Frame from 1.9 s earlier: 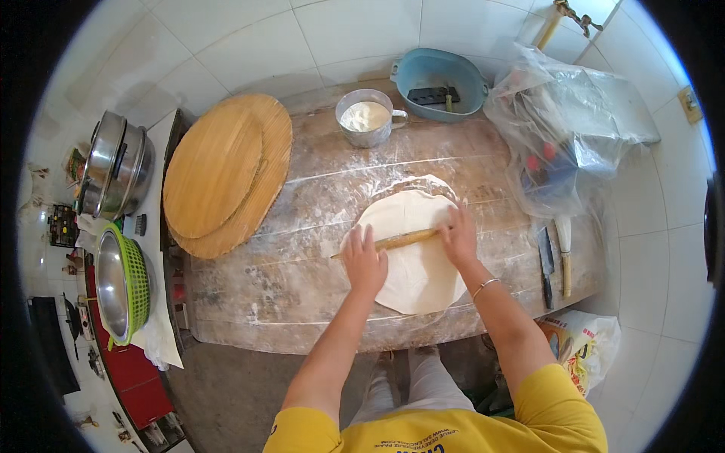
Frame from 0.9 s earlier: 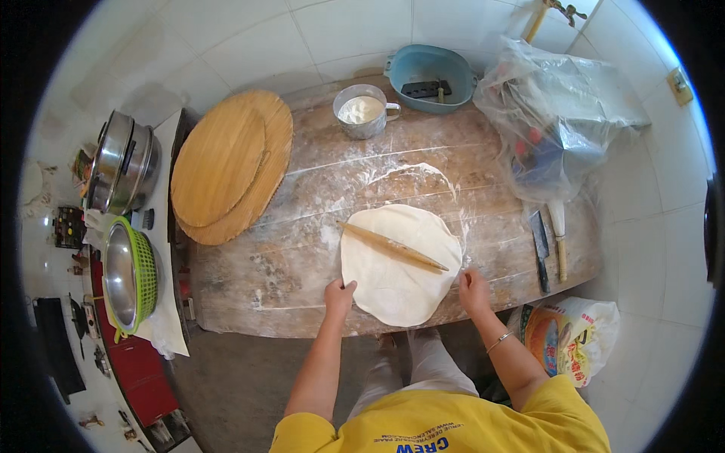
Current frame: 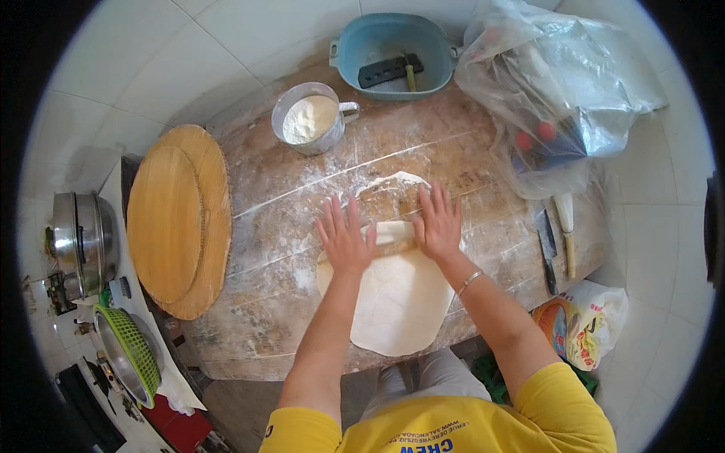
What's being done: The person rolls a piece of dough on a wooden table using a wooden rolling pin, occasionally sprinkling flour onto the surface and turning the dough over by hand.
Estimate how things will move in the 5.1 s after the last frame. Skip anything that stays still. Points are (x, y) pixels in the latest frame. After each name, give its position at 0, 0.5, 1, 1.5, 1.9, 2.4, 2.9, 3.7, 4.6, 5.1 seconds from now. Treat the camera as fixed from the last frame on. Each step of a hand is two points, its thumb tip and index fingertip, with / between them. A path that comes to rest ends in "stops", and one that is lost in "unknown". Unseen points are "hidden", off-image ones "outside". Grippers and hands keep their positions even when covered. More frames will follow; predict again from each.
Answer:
flat round dough sheet: (389, 289) (389, 289) (389, 289) (389, 289) (394, 292) (392, 287) (354, 260) (367, 261) stops
wooden rolling pin: (387, 246) (394, 294) (330, 235) (324, 236) (370, 294) (397, 266) (469, 185) (470, 214) stops
left hand: (370, 225)/(351, 198) (383, 287)/(365, 262) (323, 214)/(297, 193) (325, 229)/(296, 211) (362, 305)/(338, 281) (352, 251)/(341, 240) (291, 237)/(290, 236) (326, 278)/(327, 274) (284, 307)/(288, 299) (354, 276)/(333, 257)
right hand: (414, 217)/(424, 187) (427, 276)/(431, 255) (359, 189)/(372, 154) (356, 204)/(366, 166) (405, 283)/(409, 248) (449, 271)/(453, 257) (470, 207)/(478, 191) (327, 109)/(327, 106) (389, 233)/(385, 225) (409, 308)/(397, 277)

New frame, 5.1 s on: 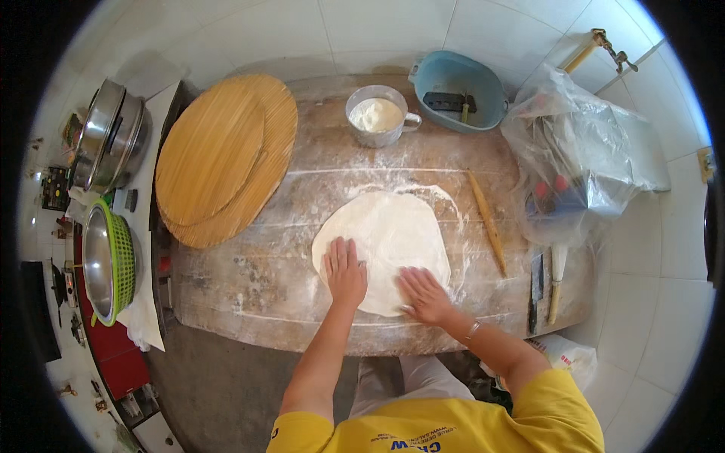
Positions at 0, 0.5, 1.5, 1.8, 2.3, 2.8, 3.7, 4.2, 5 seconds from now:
flat round dough sheet: (382, 251) (380, 251) (385, 253) (379, 269) (388, 261) stops
wooden rolling pin: (487, 223) (487, 223) (474, 219) (411, 259) (402, 269) (409, 235) (407, 232) (392, 208) (426, 236)
left hand: (363, 264)/(350, 241) (409, 252)/(408, 226) (326, 234)/(317, 234) (324, 288)/(318, 282) (373, 260)/(365, 231) (378, 213)/(364, 186) (375, 213)/(371, 190) (352, 207)/(341, 184) (393, 230)/(390, 200)
right hand: (403, 308)/(401, 276) (432, 276)/(440, 247) (479, 254)/(487, 240) (437, 281)/(440, 264) (414, 273)/(425, 245) (430, 222)/(449, 199) (419, 240)/(435, 217) (408, 197)/(422, 174) (429, 251)/(457, 234)

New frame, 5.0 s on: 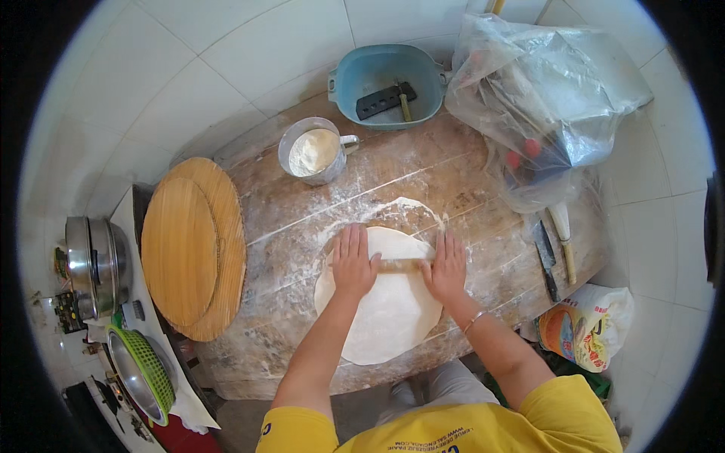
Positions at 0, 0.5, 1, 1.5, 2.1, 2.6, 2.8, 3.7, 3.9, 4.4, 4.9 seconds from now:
flat round dough sheet: (379, 294) (379, 294) (379, 294) (379, 294) (379, 294) (379, 294) (379, 294) (379, 294) (379, 294) (382, 279) (358, 296)
wooden rolling pin: (400, 266) (398, 238) (414, 299) (414, 251) (420, 330) (414, 272) (418, 278) (342, 273) (341, 274) (367, 290) (437, 258)
left hand: (378, 256)/(363, 228) (373, 216)/(352, 193) (387, 293)/(374, 267) (382, 218)/(358, 197) (394, 335)/(380, 310) (381, 238)/(357, 216) (391, 257)/(367, 235) (314, 269)/(289, 254) (314, 270)/(291, 257) (334, 265)/(324, 265) (322, 329)/(326, 326)
right hand: (420, 262)/(443, 234) (419, 213)/(435, 184) (439, 293)/(453, 264) (438, 215)/(460, 188) (443, 335)/(452, 316) (445, 225)/(464, 199) (441, 242)/(459, 214) (339, 225)/(339, 195) (343, 239)/(342, 208) (399, 286)/(394, 275) (466, 285)/(472, 270)

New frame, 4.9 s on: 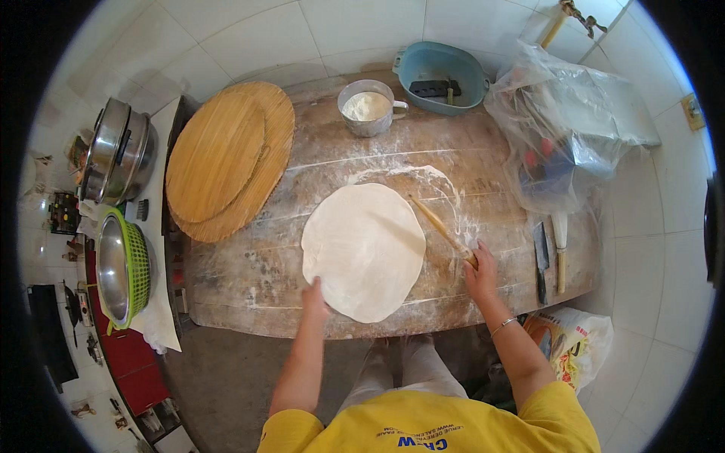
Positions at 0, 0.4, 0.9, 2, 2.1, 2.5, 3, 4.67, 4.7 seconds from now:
flat round dough sheet: (364, 251) (409, 227) (414, 224) stops
wooden rolling pin: (445, 232) (419, 234) (402, 245) (397, 272) (393, 274) (400, 291) (446, 261) (450, 265) (446, 260)
left hand: (318, 276)/(322, 277) (399, 290)/(402, 288) (377, 230)/(364, 203) (382, 251)/(374, 222) (378, 256)/(369, 228) (377, 283)/(374, 253) (430, 224)/(429, 196) (427, 283)/(425, 251) (425, 278)/(422, 246)
right hand: (465, 265)/(474, 251) (449, 261)/(454, 246) (421, 220)/(437, 191) (419, 270)/(430, 243) (411, 275)/(423, 246) (425, 311)/(432, 297) (484, 253)/(501, 238) (472, 274)/(480, 258) (470, 272)/(478, 256)

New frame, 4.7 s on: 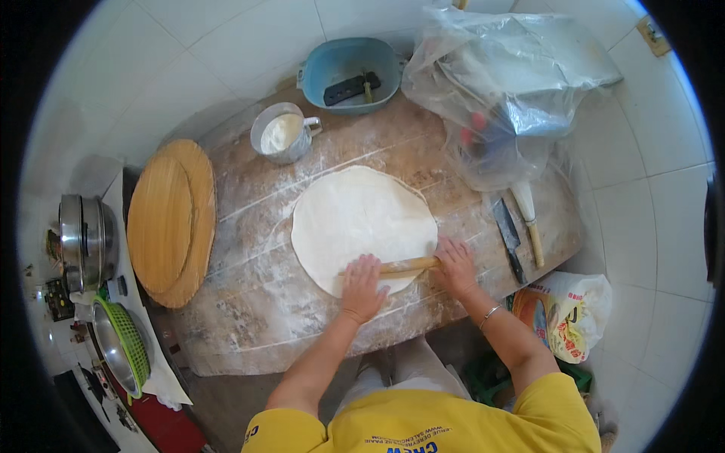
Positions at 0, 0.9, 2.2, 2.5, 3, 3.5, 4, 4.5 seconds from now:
wooden rolling pin: (404, 266) (381, 233) (338, 274) (337, 270) (333, 257) (340, 265) (325, 216) (314, 261)
left hand: (388, 290)/(375, 260) (353, 244)/(338, 225) (317, 266)/(294, 244) (319, 264)/(292, 246) (314, 258)/(295, 238) (321, 274)/(304, 248) (290, 202)/(269, 192) (308, 275)/(283, 258)
right hand: (434, 271)/(439, 254) (415, 232)/(414, 210) (352, 246)/(351, 218) (348, 245)/(348, 213) (349, 238)/(346, 209) (364, 265)/(365, 230) (340, 186)/(352, 159) (330, 243)/(323, 223)

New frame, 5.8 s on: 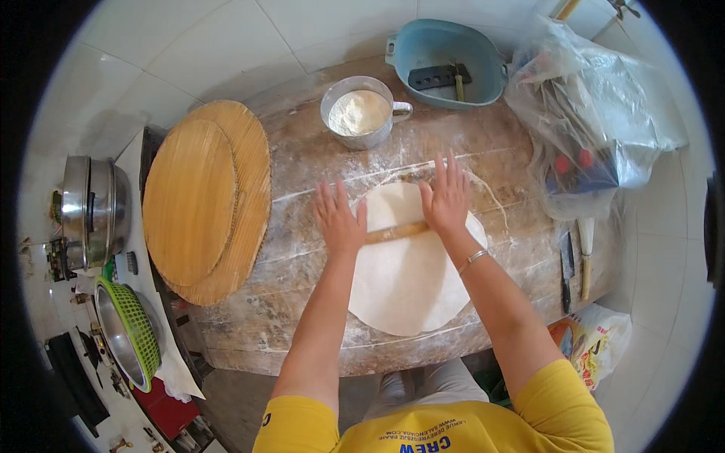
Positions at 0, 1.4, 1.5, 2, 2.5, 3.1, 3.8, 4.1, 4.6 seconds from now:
flat round dough sheet: (410, 258) (410, 258) (410, 258) (410, 258) (410, 258) (415, 249) (421, 271) stops
wooden rolling pin: (395, 232) (461, 175) (463, 171) (456, 156) (461, 248) (472, 302) (472, 302) (472, 302) (472, 293)
left hand: (365, 202)/(340, 179) (368, 182)/(344, 161) (366, 173)/(342, 154) (366, 169)/(344, 152) (377, 238)/(354, 217) (380, 292)/(380, 299) (358, 289)/(355, 284) (360, 291)/(348, 285) (413, 288)/(413, 274)
right hand: (418, 183)/(435, 155) (457, 169)/(472, 141) (459, 158)/(473, 131) (449, 146)/(463, 125) (462, 210)/(470, 194) (474, 233)/(483, 228) (479, 126)/(475, 135) (446, 104)/(444, 102) (464, 260)/(464, 238)

